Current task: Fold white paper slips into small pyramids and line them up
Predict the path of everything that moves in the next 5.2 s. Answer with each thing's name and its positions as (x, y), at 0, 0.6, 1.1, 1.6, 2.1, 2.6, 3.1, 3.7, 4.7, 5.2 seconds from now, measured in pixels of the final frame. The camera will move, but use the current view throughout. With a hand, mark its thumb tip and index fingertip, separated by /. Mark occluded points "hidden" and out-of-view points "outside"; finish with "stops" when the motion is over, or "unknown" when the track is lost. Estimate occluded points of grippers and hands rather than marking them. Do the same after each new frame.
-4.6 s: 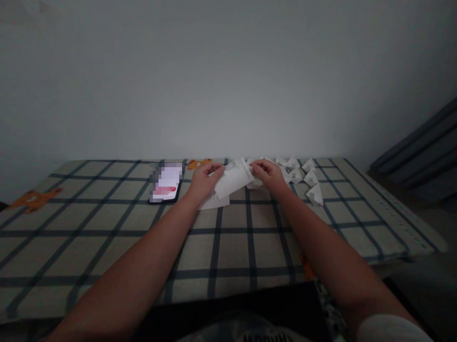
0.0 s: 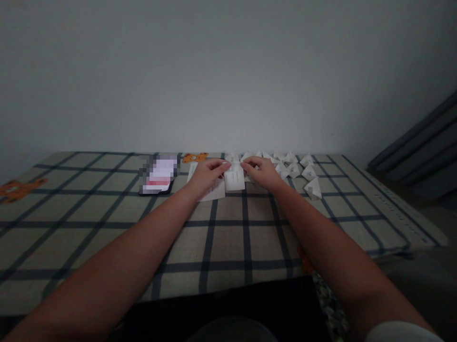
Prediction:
white printed paper slip: (234, 177) (235, 175) (235, 176) (233, 176) (234, 177) (236, 177) (234, 171) (237, 167) (237, 163) (238, 178)
right hand: (242, 165)/(242, 172) (243, 163)/(244, 170) (243, 165)/(245, 172) (243, 164)/(243, 173) (244, 164)/(245, 171) (242, 164)/(243, 169) (241, 164)/(242, 170) (245, 160)/(245, 165) (247, 158)/(247, 163) (242, 164)/(240, 163)

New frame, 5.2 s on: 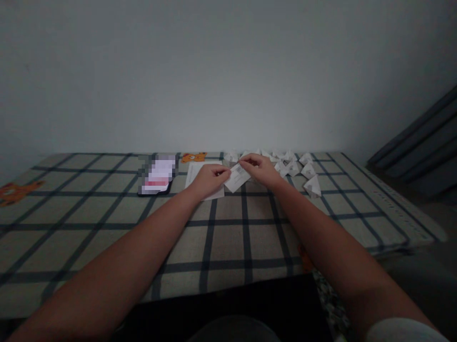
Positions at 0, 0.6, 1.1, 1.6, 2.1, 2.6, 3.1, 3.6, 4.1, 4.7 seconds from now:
white printed paper slip: (237, 177) (232, 178) (231, 176) (232, 173) (238, 170) (235, 162) (236, 164) (236, 165) (227, 160) (222, 156)
left hand: (230, 172)/(233, 175) (233, 171)/(233, 170) (229, 168)/(230, 167) (229, 166)/(229, 164) (229, 167)/(233, 164) (223, 162)/(230, 155) (232, 170)/(232, 156) (236, 173)/(235, 159) (224, 162)/(223, 157) (222, 157)/(220, 151)
right hand: (241, 163)/(239, 162) (238, 172)/(237, 172) (241, 166)/(234, 160) (241, 164)/(239, 165) (245, 160)/(244, 163) (247, 156)/(244, 158) (242, 160)/(244, 166) (243, 158)/(248, 166) (244, 162)/(250, 169) (243, 165)/(240, 157)

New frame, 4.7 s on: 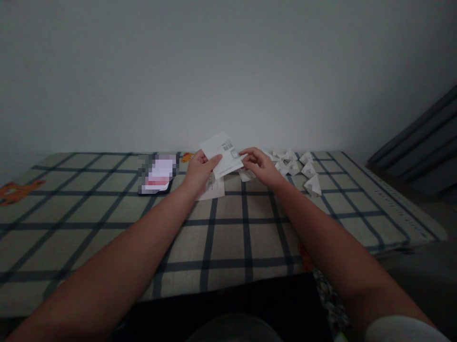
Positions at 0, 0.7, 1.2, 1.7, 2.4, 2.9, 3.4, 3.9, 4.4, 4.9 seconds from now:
white printed paper slip: (222, 155) (226, 159) (238, 149) (230, 157) (230, 157) (232, 157) (235, 155) (238, 164) (237, 166) (236, 157)
left hand: (222, 156)/(220, 150) (224, 158)/(227, 158) (219, 157)/(225, 164) (229, 161)/(230, 161) (229, 162)/(231, 161) (233, 165)/(234, 162) (233, 164)/(232, 165) (233, 166)/(233, 166) (232, 164)/(232, 164) (228, 160)/(229, 164)
right hand: (243, 164)/(240, 157) (244, 168)/(233, 161) (247, 160)/(249, 159) (239, 171)/(231, 169) (238, 165)/(239, 166) (240, 162)/(241, 162) (241, 162)/(244, 148) (241, 162)/(240, 163) (239, 165)/(238, 166) (241, 163)/(241, 167)

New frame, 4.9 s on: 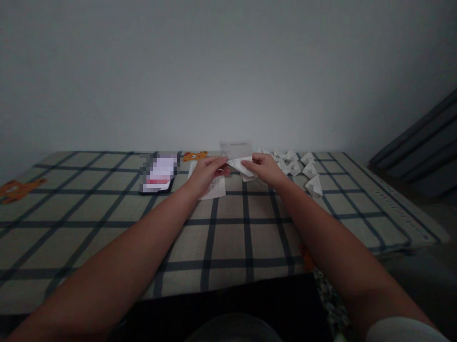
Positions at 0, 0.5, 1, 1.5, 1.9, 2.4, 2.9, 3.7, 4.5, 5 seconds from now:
white printed paper slip: (238, 157) (237, 157) (239, 156) (239, 156) (239, 156) (236, 159) (230, 153) (231, 151) (229, 154) (228, 150)
left hand: (229, 160)/(231, 164) (233, 164)/(233, 167) (231, 160)/(233, 165) (232, 161)/(235, 167) (233, 162)/(235, 167) stops
right hand: (243, 163)/(242, 167) (243, 163)/(245, 167) (244, 161)/(245, 165) (245, 159)/(247, 166) (245, 159)/(251, 168) (244, 161)/(248, 170) (249, 156)/(246, 168) (238, 161)/(240, 165) stops

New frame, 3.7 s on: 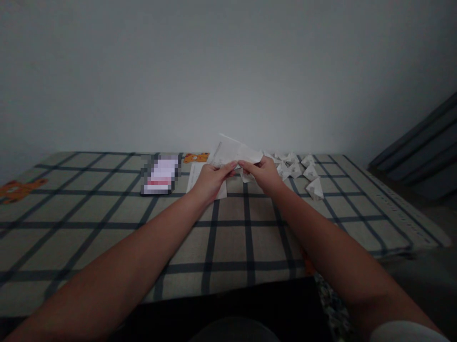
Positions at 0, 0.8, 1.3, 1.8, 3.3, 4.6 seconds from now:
white printed paper slip: (233, 153) (231, 156) (230, 152) (238, 161) (234, 174) (231, 172)
right hand: (240, 163)/(241, 167) (244, 161)/(240, 171) (243, 164)/(245, 173) (242, 166)/(239, 163) (243, 164)/(237, 160) (242, 173)/(230, 163)

